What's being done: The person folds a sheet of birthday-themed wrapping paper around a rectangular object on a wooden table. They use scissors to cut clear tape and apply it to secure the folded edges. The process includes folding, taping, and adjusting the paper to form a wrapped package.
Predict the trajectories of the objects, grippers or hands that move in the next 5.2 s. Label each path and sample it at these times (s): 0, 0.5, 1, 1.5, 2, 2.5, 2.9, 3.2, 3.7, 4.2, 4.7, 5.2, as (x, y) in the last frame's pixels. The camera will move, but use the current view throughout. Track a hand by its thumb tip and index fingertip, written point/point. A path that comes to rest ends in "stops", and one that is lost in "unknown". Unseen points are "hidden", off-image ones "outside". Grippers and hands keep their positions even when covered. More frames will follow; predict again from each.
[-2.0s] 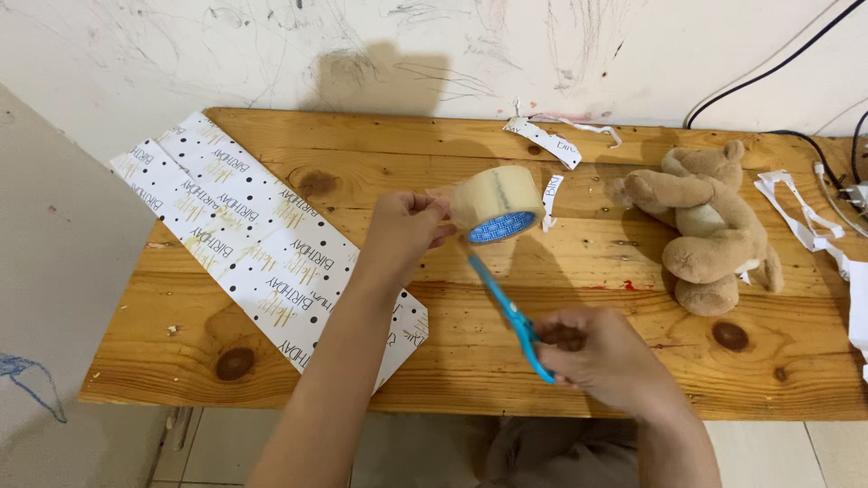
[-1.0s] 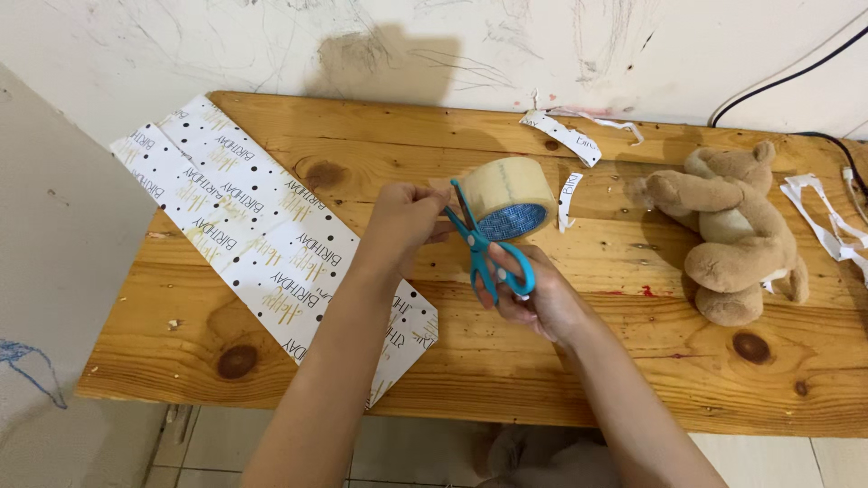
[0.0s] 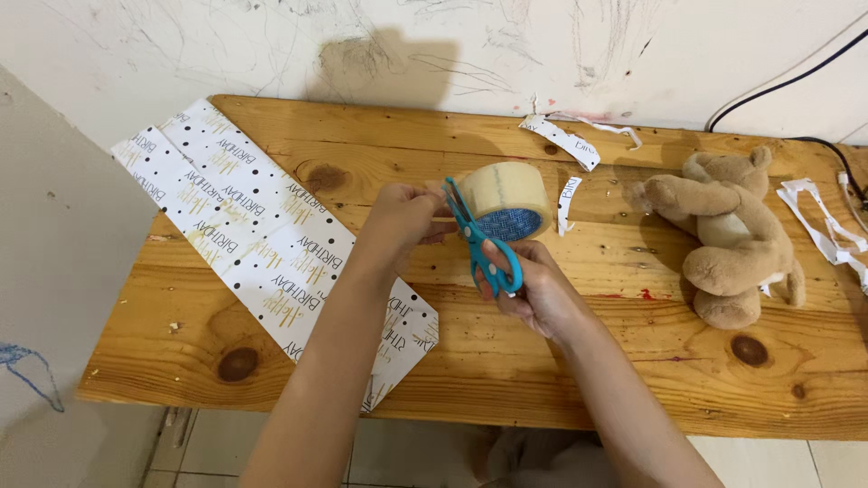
roll of clear tape: (505, 202) (509, 202) (522, 211) (533, 205) (525, 203) (512, 153) stops
blue scissors: (479, 241) (483, 243) (499, 259) (516, 251) (532, 293) (534, 289) (536, 292) stops
cut piece of clear tape: hidden hidden (446, 208) (457, 217) (469, 228) (485, 241) (443, 287) (415, 313) (408, 339) (399, 340) (400, 337) (393, 339)
left hand: (442, 190)/(450, 204) (433, 189)/(444, 203) (433, 190)/(440, 194) (522, 117)/(517, 132) (580, 148)/(565, 153) (502, 229)/(488, 226) (439, 302)/(430, 294) (412, 332)/(408, 303) (407, 356)/(407, 357) (410, 359)/(392, 349) (410, 352)/(393, 344) (411, 355)/(373, 339)
right hand: (490, 241)/(487, 278) (503, 231)/(489, 270) (518, 260)/(482, 292) (532, 252)/(504, 272) (546, 320)/(563, 300) (563, 310)/(560, 301) (455, 295)/(447, 284) (434, 316)/(432, 313) (415, 337)/(416, 332) (410, 329)/(410, 321) stops

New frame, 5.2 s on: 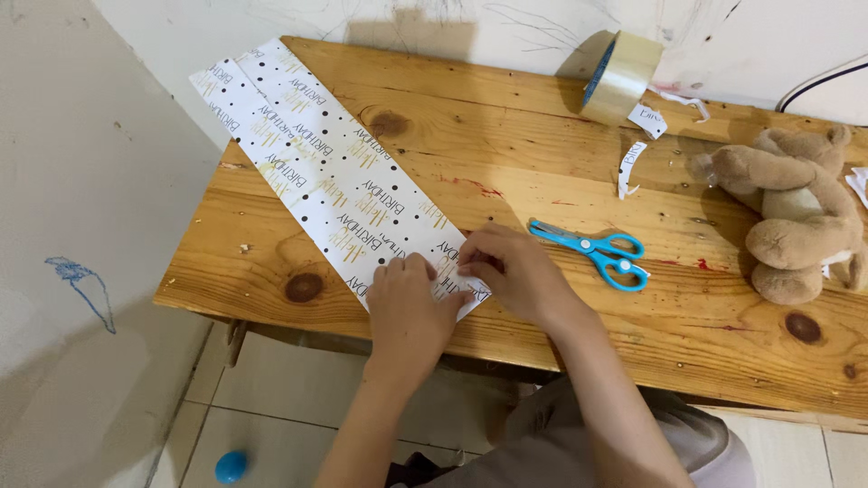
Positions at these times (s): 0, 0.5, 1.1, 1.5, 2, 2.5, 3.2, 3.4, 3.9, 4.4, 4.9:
roll of clear tape: (621, 79) (621, 79) (621, 79) (621, 79) (621, 79) (629, 77) (582, 123) (572, 143) (625, 141) (623, 136) (612, 157)
folded birthday wrapping paper: (342, 191) (345, 188) (348, 187) (355, 184) (310, 177) (342, 156) stops
left hand: (468, 295)/(431, 277) (469, 291)/(442, 277) (454, 301)/(439, 288) (433, 300)/(432, 289) (439, 258)/(431, 250) (473, 234)/(449, 218) (551, 184)/(507, 124) (528, 192)/(505, 138) (530, 161)/(522, 124) (556, 142)/(551, 146) (544, 157)/(533, 170)
right hand: (467, 269)/(469, 262) (468, 275)/(464, 271) (462, 281)/(466, 276) (465, 287)/(467, 277) (558, 189)/(552, 168) (607, 112)/(623, 108) (557, 221)/(556, 198) (557, 222)/(590, 197) (608, 201)/(648, 135) (608, 181)/(627, 128) (607, 193)/(607, 130)

